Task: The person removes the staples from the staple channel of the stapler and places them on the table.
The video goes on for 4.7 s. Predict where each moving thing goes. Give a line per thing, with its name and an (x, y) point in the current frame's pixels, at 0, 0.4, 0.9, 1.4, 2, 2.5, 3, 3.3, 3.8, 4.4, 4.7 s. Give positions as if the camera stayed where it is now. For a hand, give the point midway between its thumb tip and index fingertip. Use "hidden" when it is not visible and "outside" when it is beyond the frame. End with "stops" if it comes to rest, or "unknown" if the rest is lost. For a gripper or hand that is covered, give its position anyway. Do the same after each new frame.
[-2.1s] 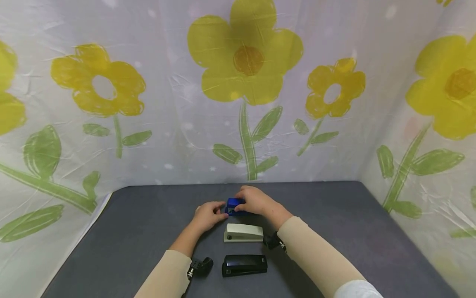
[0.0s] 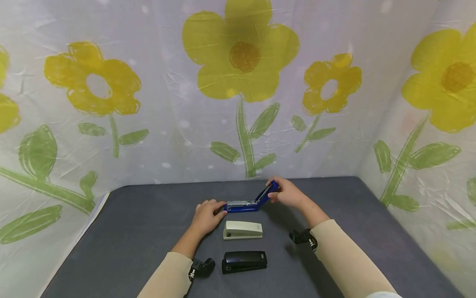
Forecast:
right hand: (263, 190) (267, 192) (271, 198) (269, 195) (253, 188) (241, 198) (244, 204) (243, 203) (240, 202) stops

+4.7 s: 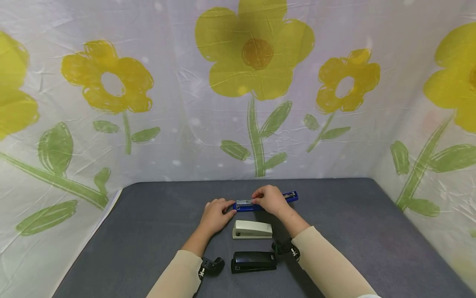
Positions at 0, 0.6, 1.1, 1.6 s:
strip of silver staples: (250, 201) (254, 198) (261, 195) (270, 194)
right hand: (248, 199) (253, 197) (260, 194) (270, 192)

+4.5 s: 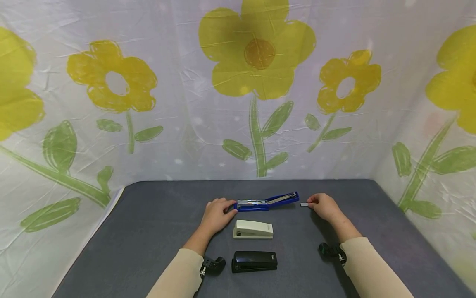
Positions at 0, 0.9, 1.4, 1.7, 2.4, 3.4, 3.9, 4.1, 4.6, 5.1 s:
blue stapler: (263, 206) (263, 205) (263, 205) (262, 205) (254, 207) (251, 208) (251, 207) (252, 208) (259, 207) (261, 205)
strip of silver staples: (242, 201) (242, 201) (242, 201) (242, 201) (242, 201) (242, 200) (242, 199) (241, 199) (243, 194) (253, 187)
right hand: (304, 204) (299, 185) (280, 181) (266, 184) (244, 197) (243, 201) (237, 196) (237, 197) (241, 191) (254, 186)

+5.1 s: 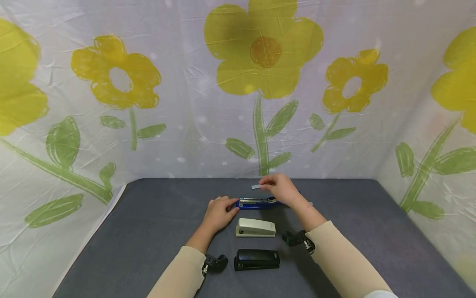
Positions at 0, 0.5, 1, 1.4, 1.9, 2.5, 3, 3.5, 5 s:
strip of silver staples: (256, 186) (267, 184) (283, 182) (296, 182) (313, 186) (324, 196) (323, 203) stops
right hand: (257, 185) (268, 183) (282, 181) (295, 181) (311, 185) (323, 196) (323, 201) (322, 202) (274, 196)

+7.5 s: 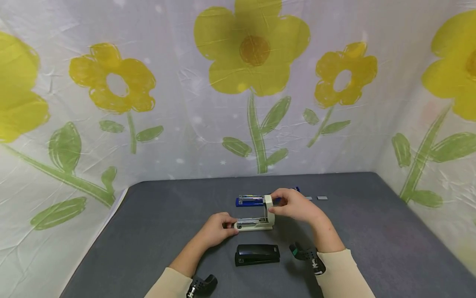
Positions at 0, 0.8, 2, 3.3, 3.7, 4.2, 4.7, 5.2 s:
strip of silver staples: hidden hidden hidden (255, 219) (251, 218) (252, 218) (260, 209) (276, 198)
right hand: (264, 205) (290, 214) (288, 198) (256, 221) (252, 217) (252, 216) (261, 207) (276, 197)

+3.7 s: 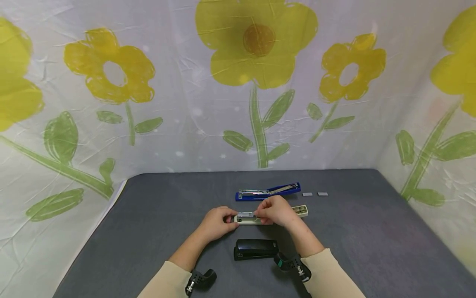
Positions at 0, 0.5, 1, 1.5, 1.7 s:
white stapler: (257, 220) (259, 220) (266, 219) stops
strip of silver staples: (251, 214) (252, 214) (260, 204) (276, 194) (284, 192)
right hand: (252, 213) (252, 211) (261, 202) (277, 193) (284, 191)

